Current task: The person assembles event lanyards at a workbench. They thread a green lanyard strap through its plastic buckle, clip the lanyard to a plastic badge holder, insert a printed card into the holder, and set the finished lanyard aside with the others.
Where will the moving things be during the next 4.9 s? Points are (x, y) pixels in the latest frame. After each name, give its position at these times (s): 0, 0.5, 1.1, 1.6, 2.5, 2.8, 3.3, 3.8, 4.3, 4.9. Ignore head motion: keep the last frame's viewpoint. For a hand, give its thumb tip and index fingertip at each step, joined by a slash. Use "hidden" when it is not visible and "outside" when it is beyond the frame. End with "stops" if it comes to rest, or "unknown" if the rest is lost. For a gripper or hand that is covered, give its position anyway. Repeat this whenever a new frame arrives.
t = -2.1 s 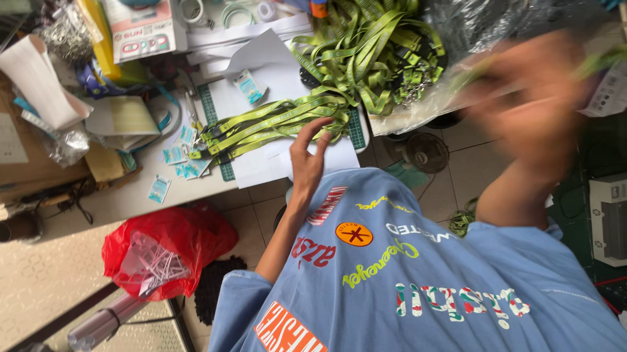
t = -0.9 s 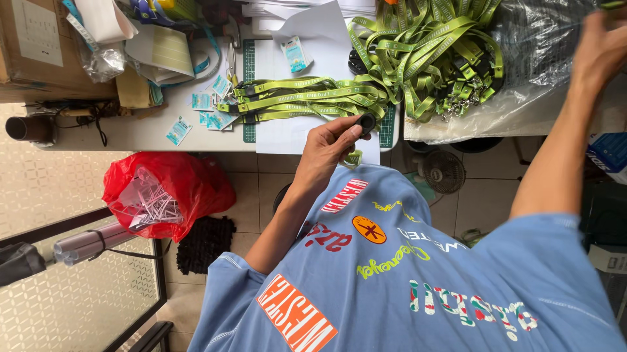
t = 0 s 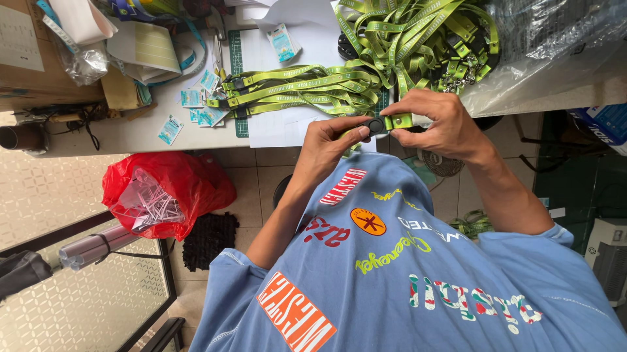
green lanyard strap with black buckle: (357, 135) (351, 136) (341, 132) (339, 132) (341, 123) (345, 131) (346, 127) stops
short green buckle tab with metal hook: (398, 122) (392, 124) (391, 117) (387, 115) (393, 124) (381, 131) (378, 128) (378, 127) (374, 127) (374, 122)
left hand: (365, 131)/(371, 119) (356, 132)/(363, 122) (346, 127)/(352, 117) (345, 126)/(350, 115) (351, 126)/(352, 114) (360, 132)/(357, 121) (357, 124)/(355, 117) (356, 123)/(355, 117) (354, 120)/(352, 114) (353, 116)/(354, 110)
right hand: (398, 132)/(388, 111) (391, 133)/(382, 113) (389, 130)/(382, 109) (386, 128)/(379, 105) (391, 113)/(380, 105) (361, 136)/(366, 126) (358, 131)/(363, 128) (362, 127)/(365, 122) (356, 127)/(362, 119) (361, 122)/(365, 117)

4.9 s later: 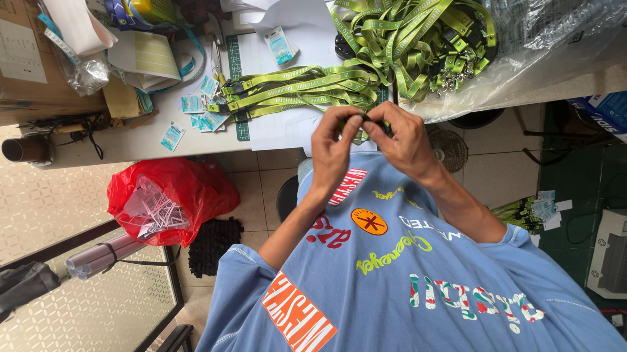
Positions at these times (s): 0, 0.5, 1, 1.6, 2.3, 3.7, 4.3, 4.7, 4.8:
green lanyard strap with black buckle: (353, 129) (351, 138) (352, 139) (353, 146) (343, 139) (340, 141) (345, 131) stops
short green buckle tab with metal hook: (380, 124) (372, 107) (372, 113) (372, 130) (380, 117) (371, 137) (376, 128) stops
left hand: (358, 119)/(359, 113) (346, 116)/(354, 111) (345, 117)/(353, 117) (354, 131)/(357, 129) (336, 117)/(343, 114) (355, 139)/(347, 136) (356, 125)/(351, 117) stops
right hand: (366, 125)/(370, 120) (376, 114)/(372, 91) (372, 124)/(368, 93) (370, 141)/(362, 92) (391, 120)/(379, 104) (368, 145)/(373, 134) (366, 129)/(366, 114) stops

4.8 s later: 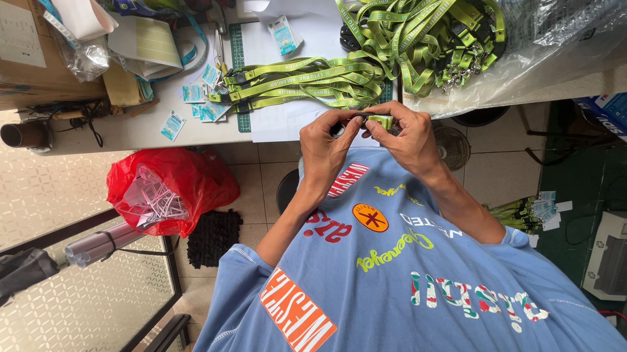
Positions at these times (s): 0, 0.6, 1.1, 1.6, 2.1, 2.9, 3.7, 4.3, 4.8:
green lanyard strap with black buckle: (348, 124) (348, 125) (349, 124) (336, 137) (345, 149) (338, 144) (329, 138) (349, 127) (350, 128)
short green buckle tab with metal hook: (379, 122) (380, 122) (381, 121) (375, 141) (374, 148) (374, 147) (375, 137) (390, 118) (391, 119)
left hand: (359, 119)/(356, 111) (361, 119)/(356, 110) (360, 118)/(357, 111) (358, 138)/(353, 136) (357, 145)/(351, 148) (358, 144)/(350, 146) (357, 141)/(344, 132) (354, 125)/(352, 106) (354, 127)/(357, 113)
right hand: (370, 123)/(368, 110) (370, 122)/(369, 111) (370, 121)/(370, 111) (370, 146)/(381, 136) (370, 151)/(383, 145) (370, 150)/(383, 144) (377, 148)/(377, 133) (389, 131)/(389, 107) (387, 133)/(389, 109)

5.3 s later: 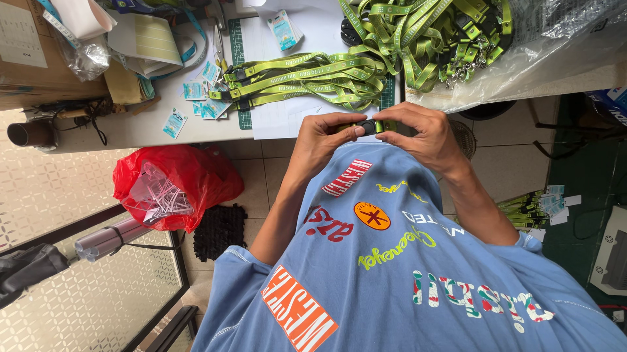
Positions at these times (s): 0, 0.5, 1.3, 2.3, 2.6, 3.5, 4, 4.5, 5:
green lanyard strap with black buckle: (353, 128) (352, 127) (355, 134) (356, 140) (356, 142) (354, 145) (351, 140) (356, 144) (356, 144)
short green buckle tab with metal hook: (385, 126) (385, 125) (388, 130) (396, 137) (397, 142) (394, 146) (394, 140) (396, 148) (396, 146)
left hand: (360, 131)/(362, 117) (361, 129)/(365, 116) (368, 146)/(367, 121) (372, 153)/(368, 127) (370, 155)/(368, 130) (369, 158)/(368, 132) (368, 152)/(365, 125) (369, 157)/(371, 136) (370, 158)/(371, 134)
right hand: (379, 138)/(379, 115) (380, 140)/(379, 115) (386, 143)/(383, 120) (391, 150)/(394, 124) (390, 155)/(395, 129) (387, 158)/(389, 133) (387, 155)/(390, 129) (389, 164)/(393, 136) (392, 160)/(393, 133)

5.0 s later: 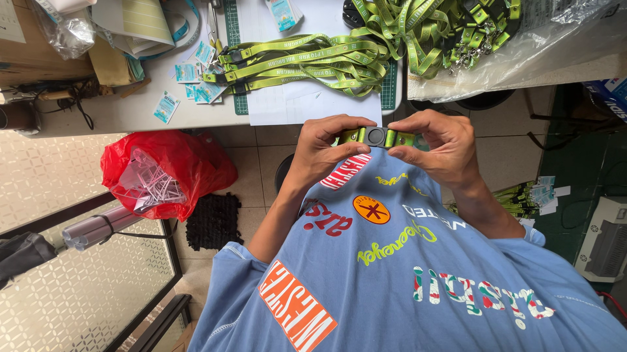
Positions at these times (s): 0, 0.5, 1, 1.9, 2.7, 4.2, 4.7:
short green buckle tab with metal hook: (397, 139) (391, 136) (389, 126) (394, 138) (395, 134) stops
left hand: (370, 150)/(372, 125) (360, 126)/(355, 131) (358, 122)/(362, 110) (366, 153)/(364, 123) (368, 141)/(367, 135) (360, 135)/(367, 127) (363, 133)/(367, 124)
right hand: (393, 153)/(395, 125) (392, 124)/(387, 121) (382, 136)/(384, 116) (380, 153)/(386, 125) (385, 146)/(388, 120) (378, 149)/(380, 123) (380, 148)/(380, 121)

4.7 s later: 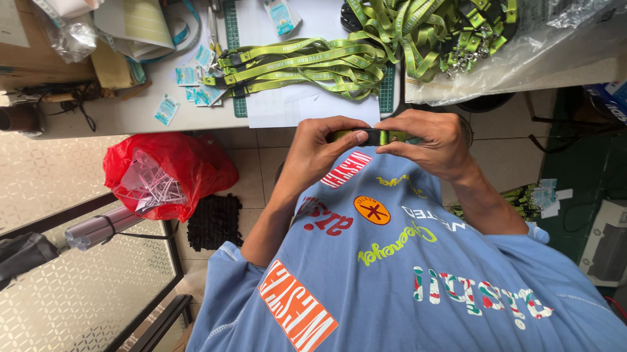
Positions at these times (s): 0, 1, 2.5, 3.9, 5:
green lanyard strap with black buckle: (349, 136) (349, 139) (344, 131) (336, 131) (323, 126)
short green buckle tab with metal hook: (391, 137) (391, 131) (386, 127) (373, 129) (226, 61)
left hand: (363, 136)/(367, 127) (367, 139)/(366, 131) (370, 139)/(364, 119) (349, 129)/(343, 125) (283, 20)/(273, 20)
right hand: (380, 150)/(380, 124) (385, 139)/(380, 129) (381, 129)/(379, 124) (387, 130)/(387, 134) (368, 116)/(368, 112)

